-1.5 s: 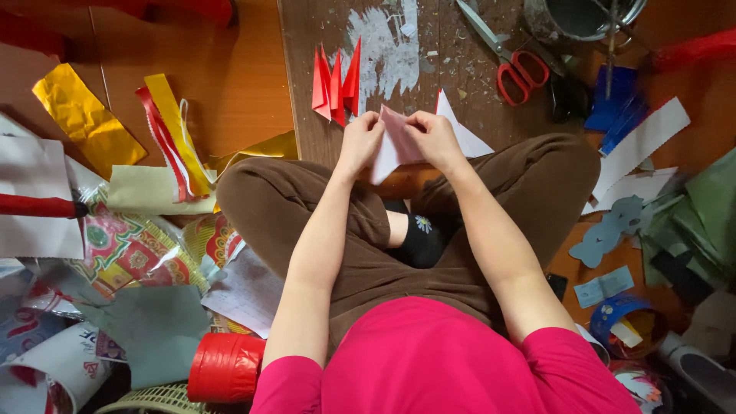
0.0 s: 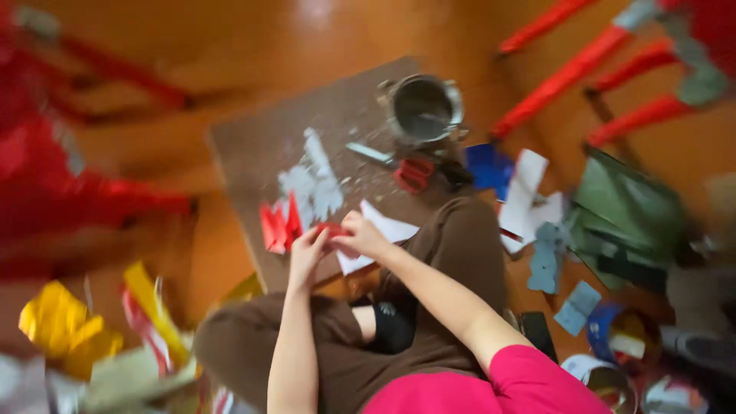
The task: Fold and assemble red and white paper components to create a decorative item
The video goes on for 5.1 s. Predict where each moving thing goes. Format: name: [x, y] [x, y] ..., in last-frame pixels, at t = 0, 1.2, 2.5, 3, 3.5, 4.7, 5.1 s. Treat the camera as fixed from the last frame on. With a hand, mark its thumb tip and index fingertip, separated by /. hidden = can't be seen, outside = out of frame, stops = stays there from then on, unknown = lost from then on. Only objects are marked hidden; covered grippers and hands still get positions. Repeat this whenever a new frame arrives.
red and white folded paper: [332, 235] [328, 257] [312, 232] [314, 235] [318, 243] [329, 272] [328, 268]
left hand: [327, 229]/[325, 227] [327, 240]/[323, 232] [313, 235]/[312, 239] [315, 236]/[312, 237] [313, 242]/[310, 239] [332, 252]/[335, 250] [327, 247]/[330, 244]
right hand: [334, 240]/[346, 237] [332, 238]/[330, 235] [337, 228]/[339, 226] [341, 221]/[341, 218] [343, 228]/[341, 222] [354, 239]/[340, 246] [331, 237]/[332, 237]

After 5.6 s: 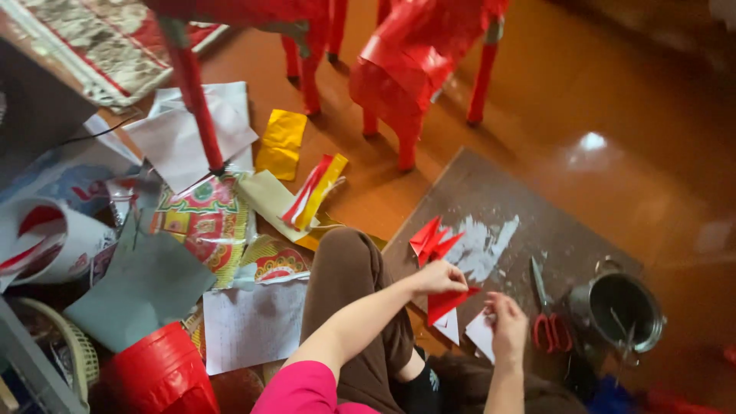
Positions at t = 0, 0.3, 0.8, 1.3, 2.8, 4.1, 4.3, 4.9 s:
red and white folded paper: [446, 302] [460, 300] [486, 284] [475, 287] [473, 307] [461, 311] [479, 310] [481, 288]
left hand: [464, 289]/[465, 290] [457, 287]/[459, 290] [482, 279]/[477, 261] [473, 286]/[477, 282] [485, 300]/[475, 313] [471, 303]/[471, 302] [468, 307]/[467, 307] [476, 288]/[480, 285]
right hand: [496, 298]/[489, 295] [489, 289]/[489, 291] [501, 294]/[506, 296] [495, 303]/[499, 298] [498, 296]/[497, 292] [485, 292]/[482, 296] [507, 294]/[505, 299] [497, 290]/[500, 282]

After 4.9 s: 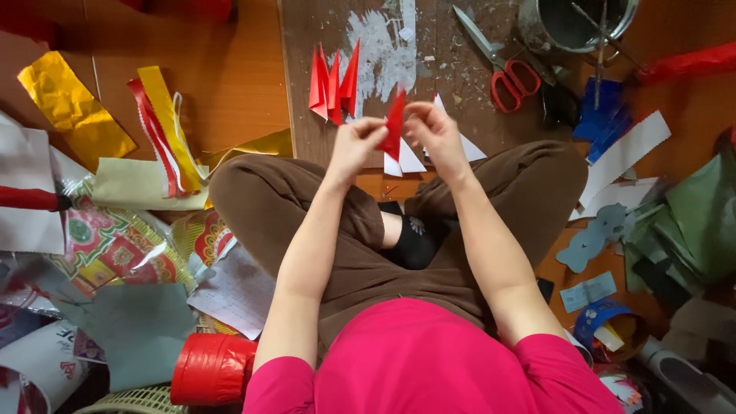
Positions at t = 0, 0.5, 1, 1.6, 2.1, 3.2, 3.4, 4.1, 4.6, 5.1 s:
red and white folded paper: [393, 127] [382, 118] [383, 122] [393, 120] [388, 115] [347, 95] stops
red and white folded paper: [405, 162] [405, 162] [405, 162] [405, 162] [405, 162] [394, 145] [404, 149] [396, 159] [396, 142] [406, 108]
left hand: [388, 132]/[391, 124] [377, 113]/[378, 106] [369, 117]/[376, 109] [378, 127]/[373, 122] [395, 127]/[386, 133] [391, 128]/[389, 128] [387, 130]/[388, 124] [401, 137]/[399, 127] [390, 148]/[396, 109] [397, 128]/[388, 127]
right hand: [409, 120]/[407, 108] [393, 139]/[396, 135] [409, 120]/[388, 128] [406, 128]/[409, 108] [405, 123]/[404, 125] [386, 145]/[397, 150] [411, 137]/[414, 136] [402, 145]/[406, 143] [419, 132]/[414, 127] [423, 117]/[422, 115]

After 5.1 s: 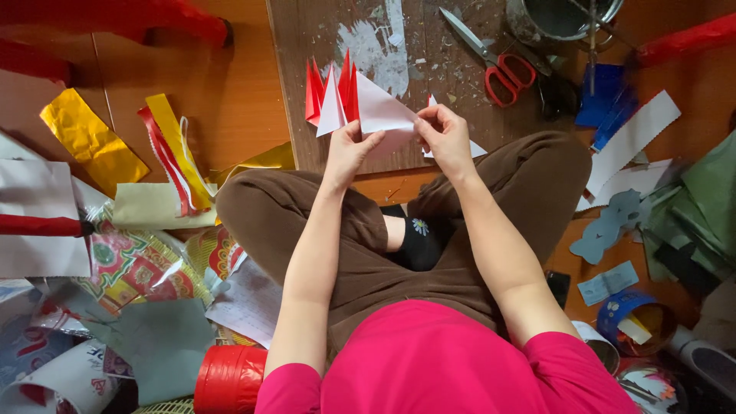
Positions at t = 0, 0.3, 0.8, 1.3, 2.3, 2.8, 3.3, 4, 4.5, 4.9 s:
red and white folded paper: [383, 116] [378, 117] [379, 123] [390, 155] [383, 176] [386, 169] [384, 165] [387, 133] [391, 165] [390, 157]
left hand: [392, 135]/[383, 135] [378, 128]/[372, 132] [382, 130]/[378, 133] [370, 155]/[385, 141] [390, 156]/[395, 156] [392, 148]/[395, 145] [390, 145]/[392, 141] [387, 138]/[387, 136] [381, 181]/[403, 136] [398, 152]/[399, 161]
right hand: [416, 122]/[415, 120] [413, 125]/[415, 115] [416, 122]/[418, 115] [427, 134]/[426, 128] [420, 150]/[406, 155] [402, 138]/[399, 130] [413, 123]/[399, 123] [416, 127]/[418, 122] [423, 142]/[419, 141] [402, 143]/[395, 124]

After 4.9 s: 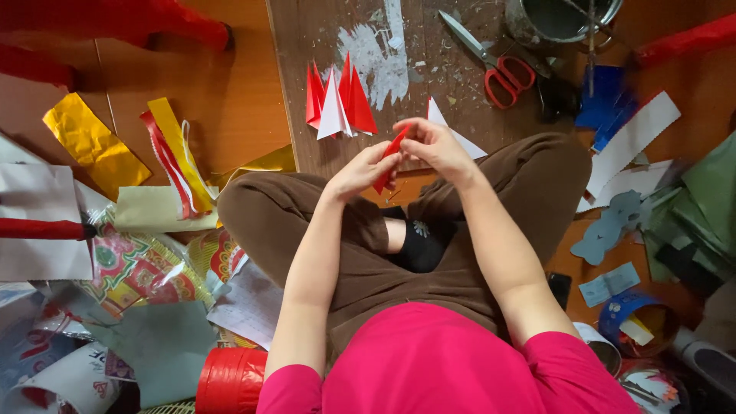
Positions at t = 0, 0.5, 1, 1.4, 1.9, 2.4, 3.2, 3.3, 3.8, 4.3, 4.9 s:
red and white folded paper: [390, 159] [392, 163] [393, 157] [391, 161] [413, 150] [406, 161] [380, 133] [379, 134] [386, 135] [372, 136] [380, 139]
left hand: [398, 154]/[399, 163] [400, 151]/[398, 170] [396, 151]/[396, 169] [391, 155]/[392, 149] [394, 165]/[397, 161] [398, 164]/[399, 163] [375, 132]/[375, 131] [376, 131]/[377, 130] [377, 139]/[373, 134] [354, 132]/[353, 127] [318, 128]/[320, 120]
right hand: [402, 145]/[395, 126] [405, 130]/[403, 130] [415, 119]/[411, 123] [395, 139]/[397, 140] [424, 116]/[426, 118] [436, 109]/[437, 111] [392, 153]/[389, 134] [389, 156]/[383, 145] [404, 142]/[407, 152] [400, 137]/[397, 116] [386, 154]/[385, 132]

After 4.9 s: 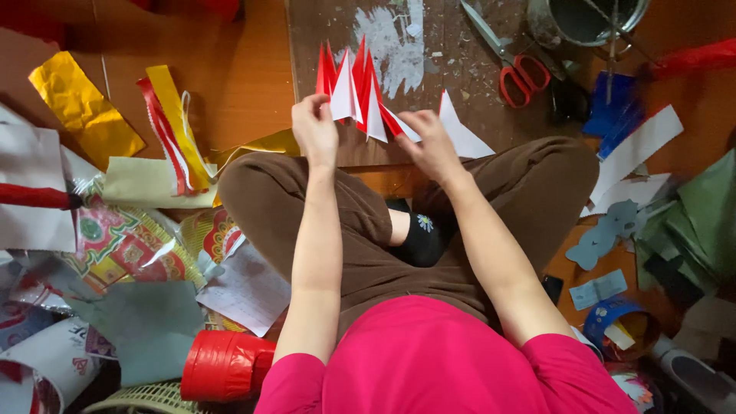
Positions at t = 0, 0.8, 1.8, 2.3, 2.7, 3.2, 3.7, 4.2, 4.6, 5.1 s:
red and white folded paper: [391, 123] [401, 125] [364, 90] [371, 98] [365, 96] [362, 106] stops
blue round tin with paper scraps: [621, 329] [621, 329] [621, 329] [637, 293] [612, 281] [568, 223] [590, 201] [579, 179] [610, 175] [610, 175]
white round tin with yellow decorations: [585, 346] [585, 346] [585, 346] [582, 328] [573, 327] [584, 293] [588, 276] [584, 246] [631, 238] [631, 238]
left hand: [326, 107]/[328, 99] [371, 135]/[379, 127] [369, 116]/[370, 91] [363, 104]/[363, 91] [351, 107]/[352, 99] [350, 114]/[349, 109] [352, 113]/[354, 108] [355, 119]/[356, 113] [354, 114]/[359, 106] [351, 107]/[347, 100]
right hand: [396, 140]/[396, 116] [400, 137]/[398, 119] [532, 160]/[537, 151] [577, 287]/[605, 286] [566, 289]/[575, 288] [544, 253]/[539, 248] [553, 232]/[545, 229] [551, 207]/[545, 203] [570, 226]/[592, 218] [562, 251]/[563, 242]

